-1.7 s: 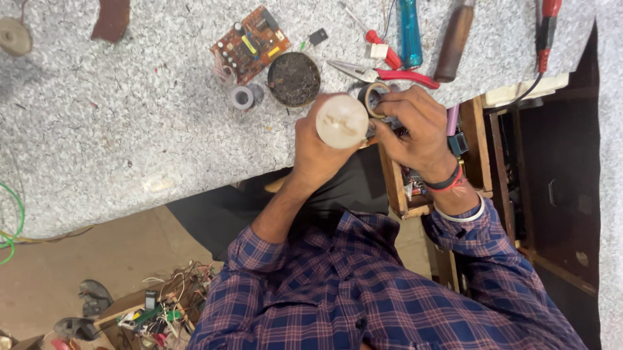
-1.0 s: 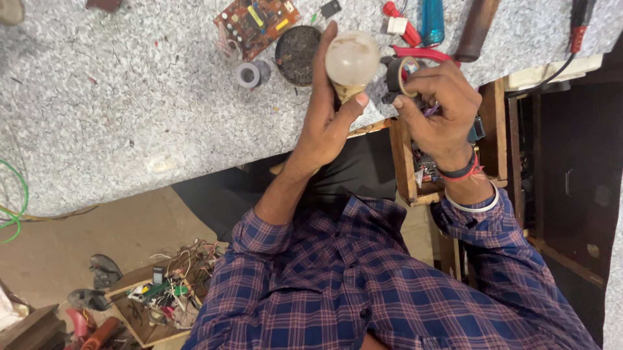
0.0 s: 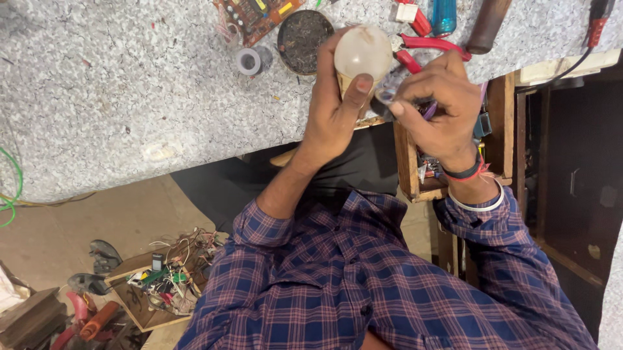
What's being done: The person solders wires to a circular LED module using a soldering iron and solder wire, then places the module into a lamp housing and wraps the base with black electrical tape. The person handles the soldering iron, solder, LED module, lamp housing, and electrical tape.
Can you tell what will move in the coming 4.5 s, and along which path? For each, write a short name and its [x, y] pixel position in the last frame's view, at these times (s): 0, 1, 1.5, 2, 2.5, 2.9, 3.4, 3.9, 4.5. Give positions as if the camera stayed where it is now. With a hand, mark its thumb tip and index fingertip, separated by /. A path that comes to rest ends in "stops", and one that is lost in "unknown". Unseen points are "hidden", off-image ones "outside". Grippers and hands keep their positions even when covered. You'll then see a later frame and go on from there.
white LED bulb with cream housing: [361, 61] [351, 45] [359, 47] [372, 50] [379, 55] [375, 62] [384, 74] [397, 80] [392, 93]
roll of black electrical tape: [392, 95] [379, 71] [392, 72] [409, 87] [413, 80] [412, 90] [419, 96] [427, 101] [415, 113]
left hand: [372, 83]/[358, 38] [358, 69]/[330, 24] [355, 68]/[337, 22] [380, 75]/[352, 21] [388, 83]/[362, 23] [398, 86]/[364, 33] [383, 91]/[392, 58] [410, 108]/[405, 80] [367, 72]/[388, 114]
right hand: [391, 101]/[405, 98] [372, 107]/[397, 73] [390, 94]/[403, 76] [412, 107]/[419, 93] [410, 96]/[420, 80] [407, 109]/[419, 94] [395, 100]/[423, 97] [402, 111]/[418, 51] [397, 121]/[409, 48]

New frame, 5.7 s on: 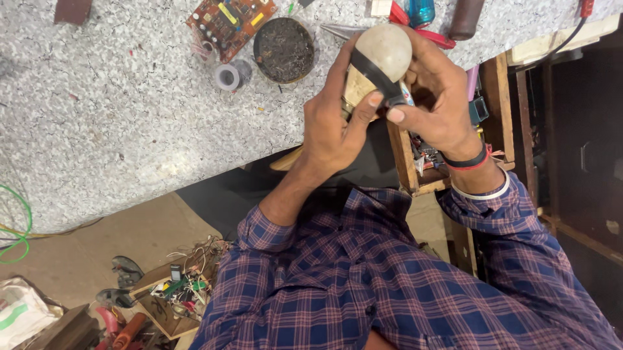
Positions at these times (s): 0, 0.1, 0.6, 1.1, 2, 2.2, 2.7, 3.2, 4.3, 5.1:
white LED bulb with cream housing: [375, 67] [374, 68] [381, 70] [375, 67] [382, 67] [374, 65] [387, 68] [389, 76] [388, 62] [375, 63]
roll of black electrical tape: [401, 95] [403, 96] [407, 93] [412, 93] [411, 94] [403, 95] hidden hidden [420, 84] [416, 92]
left hand: [380, 94]/[353, 43] [376, 95]/[353, 46] [373, 98]/[364, 46] [371, 86]/[363, 71] [378, 91]/[369, 80] [363, 86]/[369, 84] [349, 68]/[367, 89] [389, 105]/[378, 93] [352, 72]/[372, 77] [357, 81]/[374, 79]
right hand: [395, 112]/[396, 33] [391, 107]/[397, 35] [390, 99]/[404, 35] [386, 105]/[399, 37] [393, 106]/[395, 37] [390, 111]/[394, 37] [393, 99]/[400, 34] [393, 108]/[402, 45] [396, 91]/[398, 49] [392, 103]/[396, 78]

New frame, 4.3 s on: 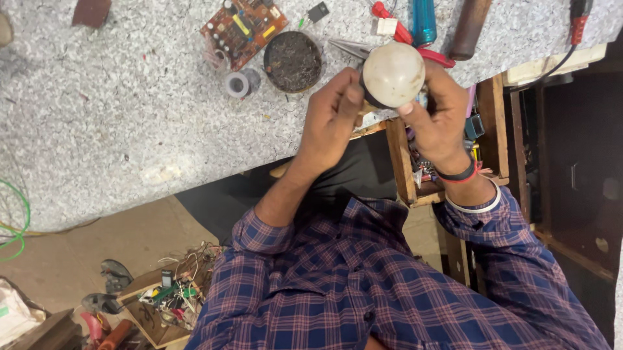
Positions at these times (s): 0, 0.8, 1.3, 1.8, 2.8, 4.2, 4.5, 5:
white LED bulb with cream housing: [389, 79] [377, 79] [389, 99] [386, 94] [376, 79] [365, 86] [368, 87] [384, 98]
roll of black electrical tape: [419, 101] [415, 108] [419, 118] [420, 113] [419, 116] [406, 98] stops
left hand: [355, 87]/[373, 92] [360, 96]/[375, 94] [376, 121]/[379, 104] [396, 128]/[377, 98] [383, 101]/[381, 85] [350, 111]/[370, 97] [351, 111]/[370, 101] [356, 105]/[374, 133]
right hand: [396, 106]/[399, 67] [392, 117]/[396, 94] [392, 127]/[416, 58] [393, 123]/[413, 57] [399, 129]/[424, 92] [385, 113]/[408, 76] [386, 114]/[407, 78] [394, 127]/[402, 58]

